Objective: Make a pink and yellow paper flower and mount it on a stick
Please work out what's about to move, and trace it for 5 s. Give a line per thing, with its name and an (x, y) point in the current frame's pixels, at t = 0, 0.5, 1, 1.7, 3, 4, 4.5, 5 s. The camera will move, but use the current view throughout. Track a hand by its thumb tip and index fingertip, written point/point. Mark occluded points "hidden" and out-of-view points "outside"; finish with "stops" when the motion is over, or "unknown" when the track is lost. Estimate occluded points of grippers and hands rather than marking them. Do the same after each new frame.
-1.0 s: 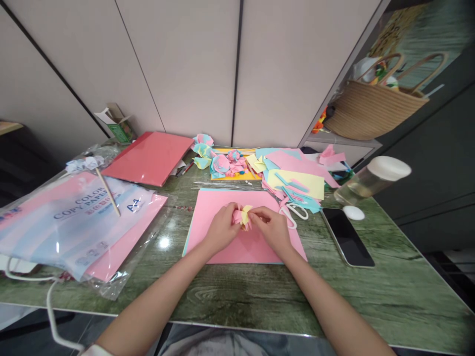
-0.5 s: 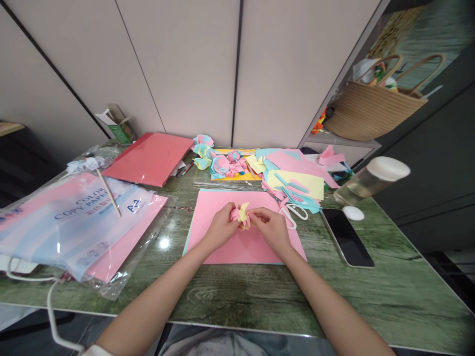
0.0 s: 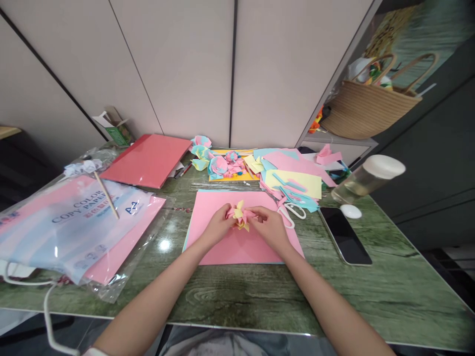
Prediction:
right hand: (250, 217)/(245, 211) (251, 215)/(247, 209) (253, 216)/(248, 213) (251, 215)/(247, 214) (250, 218)/(245, 213) (252, 218)/(248, 214) (253, 220)/(250, 218) (246, 226)/(243, 227)

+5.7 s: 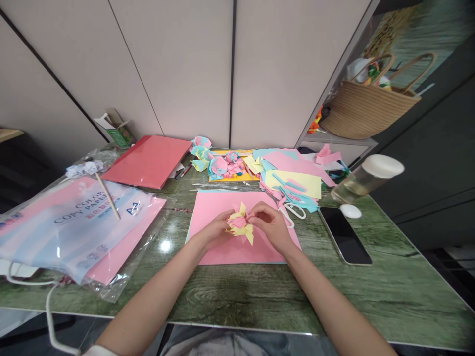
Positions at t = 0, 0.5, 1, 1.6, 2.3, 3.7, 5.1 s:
pink and yellow paper flower: (240, 223) (241, 230) (245, 226) (242, 228) (240, 229) (236, 228) (239, 237)
left hand: (240, 227)/(245, 218) (239, 234)/(248, 225) (242, 228)/(249, 219) (239, 233)/(248, 220) (240, 229)/(244, 222) (231, 205)/(237, 203) (243, 225)/(244, 221)
right hand: (250, 219)/(250, 216) (245, 227)/(248, 228) (249, 220)/(251, 223) (247, 225)/(250, 225) (244, 226)/(244, 224) (248, 217)/(245, 214) (244, 225)/(247, 224)

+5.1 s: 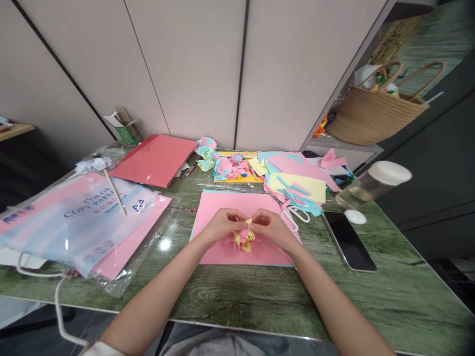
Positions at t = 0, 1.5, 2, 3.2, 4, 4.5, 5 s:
pink and yellow paper flower: (244, 237) (250, 212) (246, 213) (240, 214) stops
left hand: (248, 226)/(249, 222) (240, 209)/(237, 197) (244, 218)/(233, 200) (242, 217)/(237, 209) stops
right hand: (250, 226)/(252, 225) (265, 207)/(265, 209) (261, 214)/(261, 215) (254, 216)/(252, 216) stops

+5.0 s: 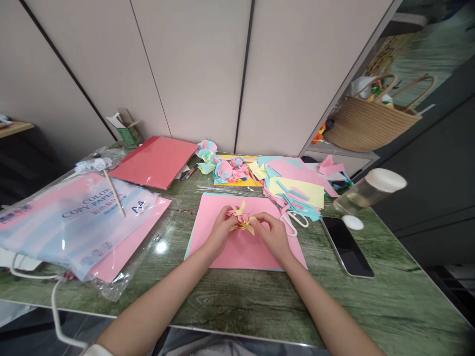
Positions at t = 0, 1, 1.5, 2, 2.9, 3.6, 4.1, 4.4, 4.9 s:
left hand: (241, 220)/(240, 214) (242, 221)/(240, 205) (244, 224)/(241, 203) (243, 222)/(233, 206) (244, 221)/(243, 221) (243, 217)/(244, 218) (242, 218)/(247, 212) (240, 220)/(246, 215) (243, 226)/(250, 223)
right hand: (254, 221)/(250, 222) (256, 220)/(253, 220) (257, 222)/(253, 221) (257, 223)/(252, 221) (251, 224)/(249, 222) (252, 225)/(248, 217) (252, 226)/(255, 227) stops

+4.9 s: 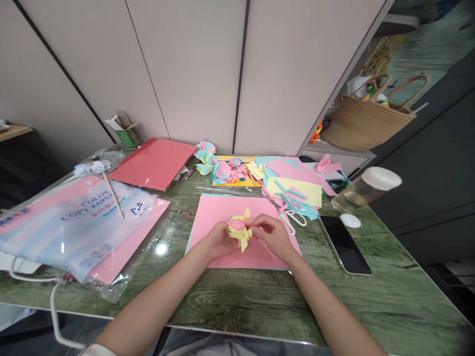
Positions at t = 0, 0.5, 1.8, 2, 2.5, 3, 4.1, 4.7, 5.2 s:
pink and yellow paper flower: (240, 228) (240, 218) stops
left hand: (241, 226)/(248, 222) (241, 220)/(239, 215) (241, 221)/(240, 218) (242, 223)/(239, 217) (240, 223)/(239, 212) stops
right hand: (251, 228)/(252, 230) (253, 223)/(249, 219) (250, 221)/(250, 219) (251, 220)/(251, 218) (253, 219)/(254, 221) (252, 219)/(252, 219) (253, 218)/(253, 219) (256, 216)/(254, 217) (258, 217)/(253, 214)

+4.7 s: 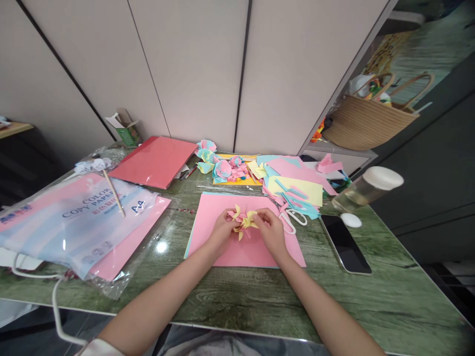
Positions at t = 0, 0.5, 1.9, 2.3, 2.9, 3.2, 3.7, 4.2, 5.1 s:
left hand: (244, 222)/(239, 213) (242, 221)/(238, 211) (242, 224)/(245, 219) (242, 228)/(246, 222) (243, 227)/(244, 217) (241, 225)/(241, 214) stops

